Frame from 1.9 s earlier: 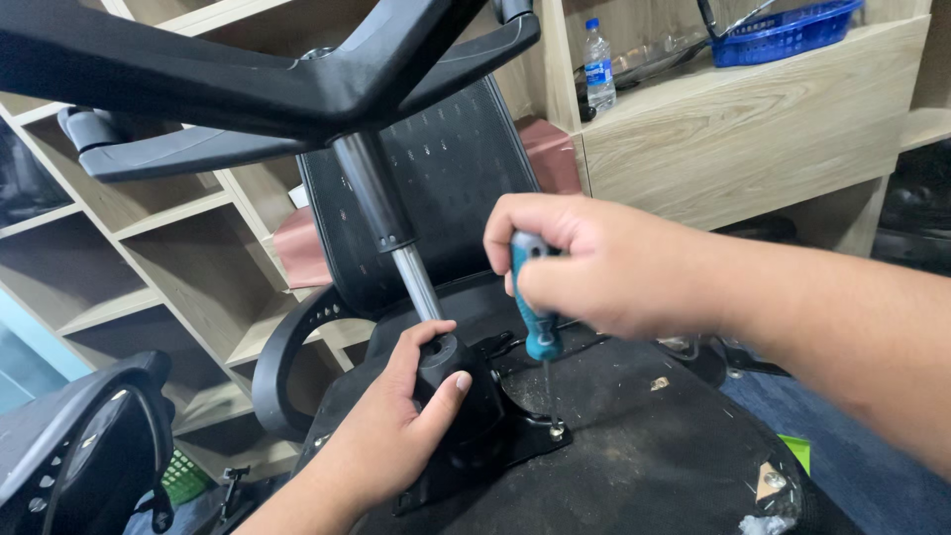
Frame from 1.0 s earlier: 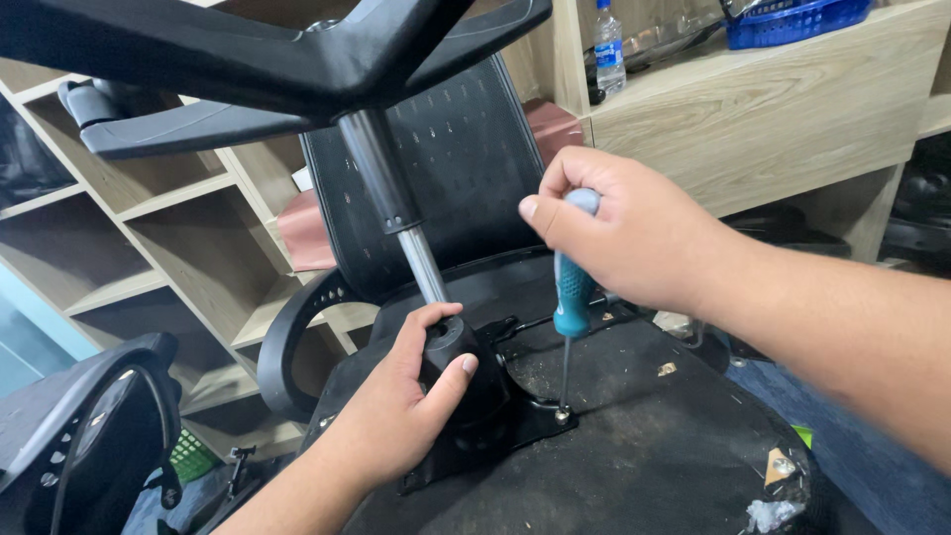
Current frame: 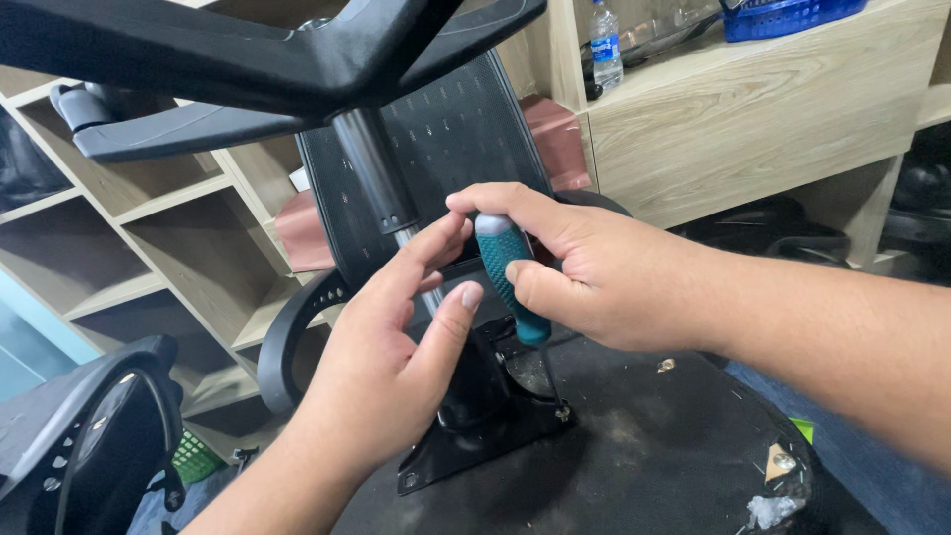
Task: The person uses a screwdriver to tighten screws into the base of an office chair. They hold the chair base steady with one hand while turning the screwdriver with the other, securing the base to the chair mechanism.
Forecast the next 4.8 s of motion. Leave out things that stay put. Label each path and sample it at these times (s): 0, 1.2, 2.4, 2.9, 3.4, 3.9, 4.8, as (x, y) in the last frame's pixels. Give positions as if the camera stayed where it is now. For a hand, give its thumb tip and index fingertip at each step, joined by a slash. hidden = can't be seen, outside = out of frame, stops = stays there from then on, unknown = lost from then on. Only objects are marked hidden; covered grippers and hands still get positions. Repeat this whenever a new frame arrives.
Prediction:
teal and grey screwdriver: (520, 305) (496, 303) (499, 306) (495, 299) (510, 311) (512, 308) (534, 299)
left hand: (470, 303)/(452, 222) (463, 269)/(448, 218) (458, 257)/(419, 157) (480, 262)/(426, 186) (474, 306)/(467, 269) (480, 364)/(463, 312) (485, 362)/(476, 320)
right hand: (508, 277)/(442, 203) (476, 315)/(426, 244) (485, 326)/(425, 254) (462, 343)/(400, 258) (476, 297)/(436, 218) (475, 292)/(454, 227) (511, 259)/(500, 226)

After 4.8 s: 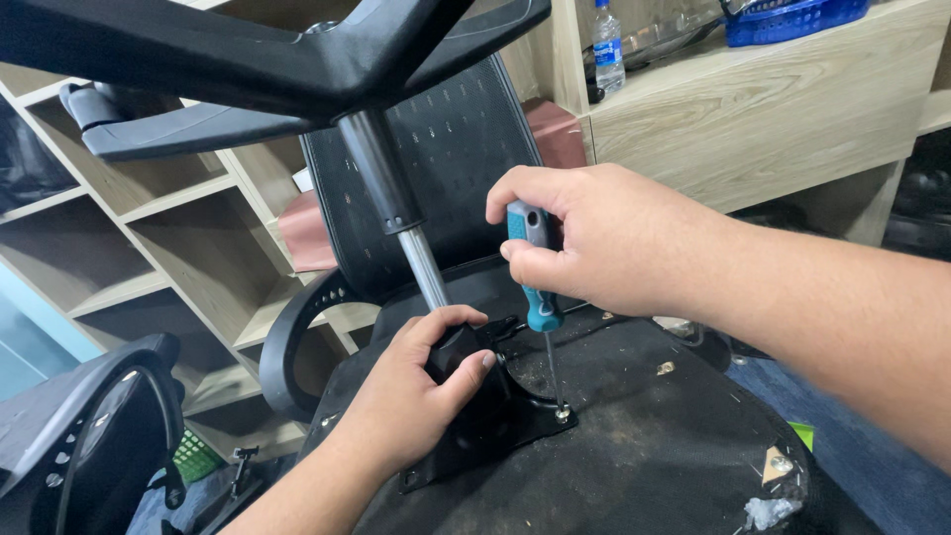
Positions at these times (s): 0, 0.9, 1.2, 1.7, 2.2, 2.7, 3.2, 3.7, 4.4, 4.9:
teal and grey screwdriver: (539, 302) (551, 303) (559, 300) (545, 298) (547, 301) (533, 307) (551, 303) (544, 299) (561, 296) (543, 304)
right hand: (518, 261)/(507, 229) (489, 210)/(522, 263) (495, 157)/(565, 235) (483, 207)/(508, 250) (520, 239)/(533, 236) (473, 230)/(486, 271) (478, 212)/(533, 256) (486, 236)/(499, 206) (529, 133)/(594, 214) (478, 214)/(514, 258)

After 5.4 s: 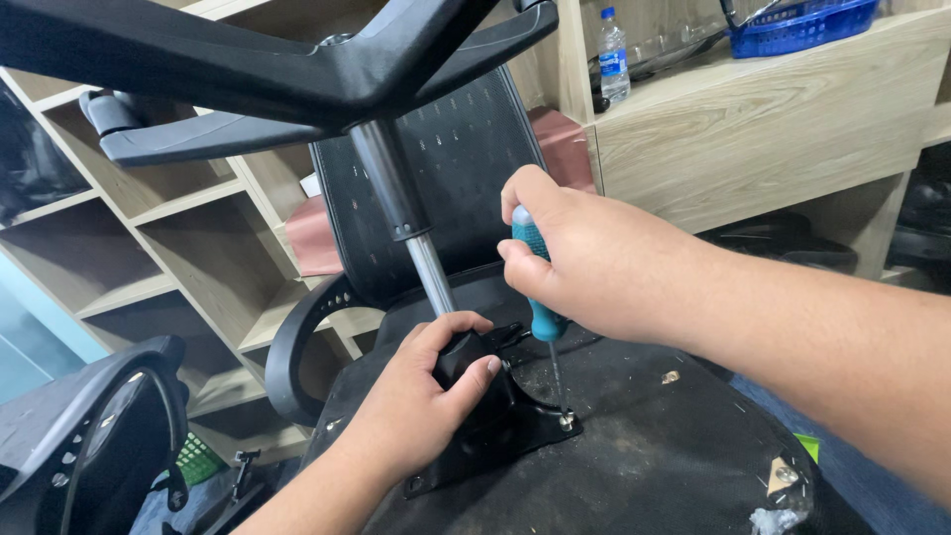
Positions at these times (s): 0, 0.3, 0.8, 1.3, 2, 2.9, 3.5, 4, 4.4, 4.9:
teal and grey screwdriver: (544, 314) (547, 308) (559, 319) (566, 306) (550, 307) (562, 306) (554, 306) (554, 309) (566, 304) (563, 306)
right hand: (499, 255)/(512, 211) (522, 257)/(509, 229) (472, 212)/(534, 280) (522, 234)/(561, 256) (524, 255)/(522, 234) (502, 213)/(517, 270) (506, 240)/(511, 220) (490, 212)/(534, 268) (509, 189)/(531, 237) (509, 225)/(561, 223)

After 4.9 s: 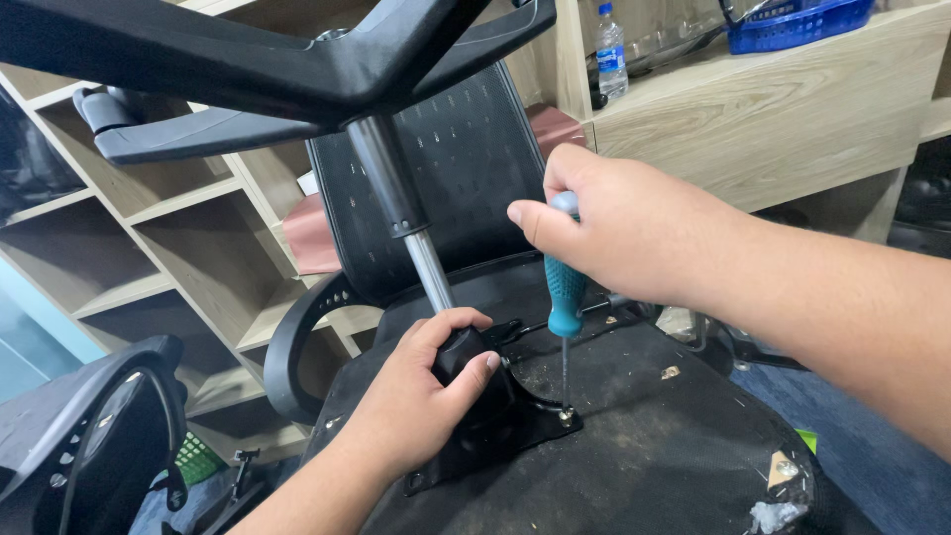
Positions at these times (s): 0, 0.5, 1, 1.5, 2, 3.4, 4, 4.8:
teal and grey screwdriver: (565, 302) (546, 312) (572, 308) (571, 296) (549, 305) (596, 257) (626, 290) (618, 295)
left hand: (492, 366)/(484, 324) (495, 365)/(486, 322) (495, 365)/(488, 322) (493, 364)/(485, 321) (493, 364)/(485, 322) (546, 407)/(544, 385) (570, 422)/(578, 418) (594, 430)/(549, 419)
right hand: (511, 221)/(563, 219) (517, 263)/(523, 252) (502, 199)/(551, 258) (534, 221)/(573, 225) (514, 252)/(520, 238) (566, 198)/(589, 231) (584, 238)/(596, 261) (569, 247)/(587, 264)

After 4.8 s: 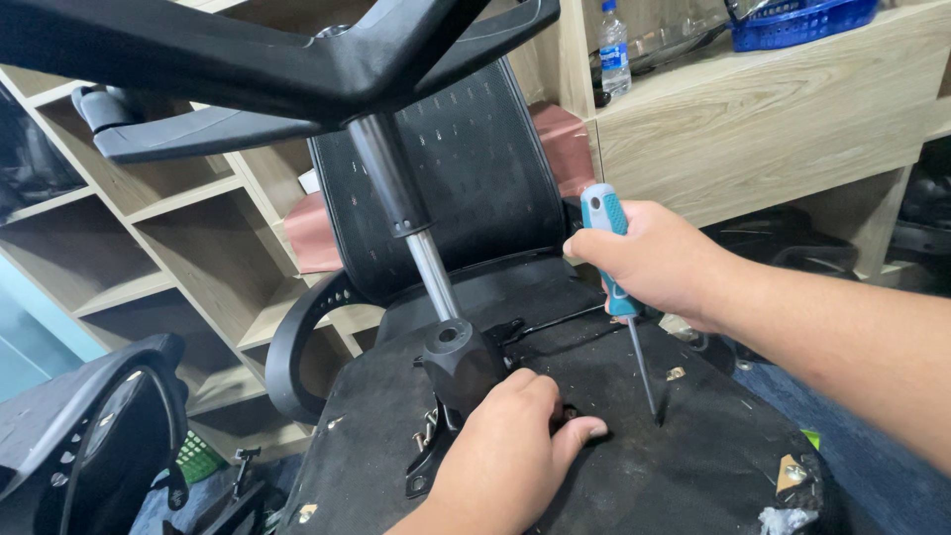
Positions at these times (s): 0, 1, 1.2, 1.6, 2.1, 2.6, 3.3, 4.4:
small silver screw: (569, 415) hidden hidden (553, 396) (404, 290) (420, 401) hidden hidden
left hand: (597, 432)/(550, 421) (576, 414)/(547, 418) (570, 411)/(537, 410) (571, 406)/(546, 394) (398, 295)/(387, 292) (415, 389)/(413, 400) (409, 393)/(420, 387) (499, 388)/(471, 347)

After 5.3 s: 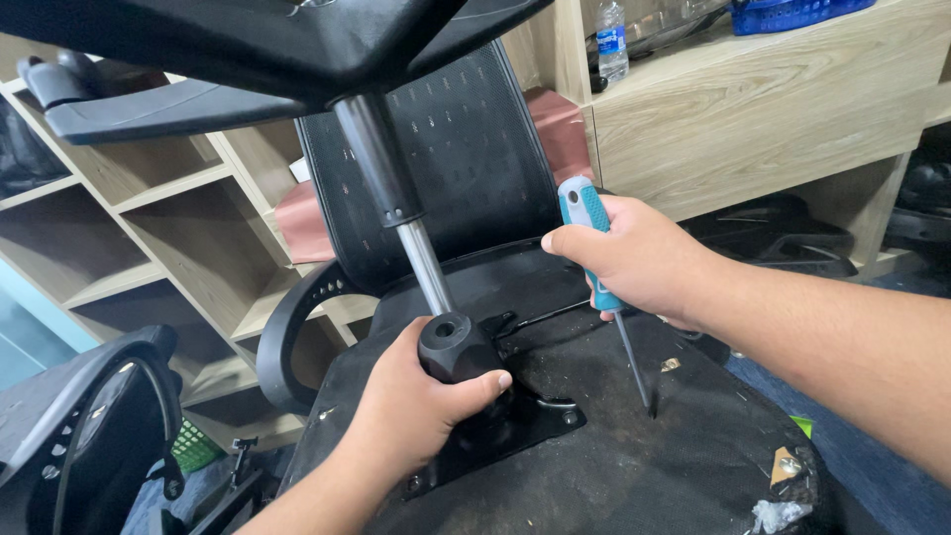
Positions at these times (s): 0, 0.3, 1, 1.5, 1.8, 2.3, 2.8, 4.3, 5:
teal and grey screwdriver: (602, 288) (602, 287) (603, 288) (603, 288) (603, 288) (601, 289) (601, 290) (497, 295) (491, 311)
left hand: (504, 381)/(467, 337) (509, 384)/(474, 341) (501, 382)/(474, 336) (501, 377)/(469, 334) (505, 377)/(467, 336) (506, 378)/(471, 334) (505, 381)/(472, 334) (384, 296)/(454, 309) (409, 304)/(447, 341)
right hand: (543, 235)/(569, 253) (546, 238)/(569, 253) (543, 234)/(570, 252) (546, 240)/(571, 252) (541, 236)/(569, 250) (538, 236)/(570, 253) (541, 235)/(569, 251) (483, 344)/(476, 308) (468, 380)/(470, 314)

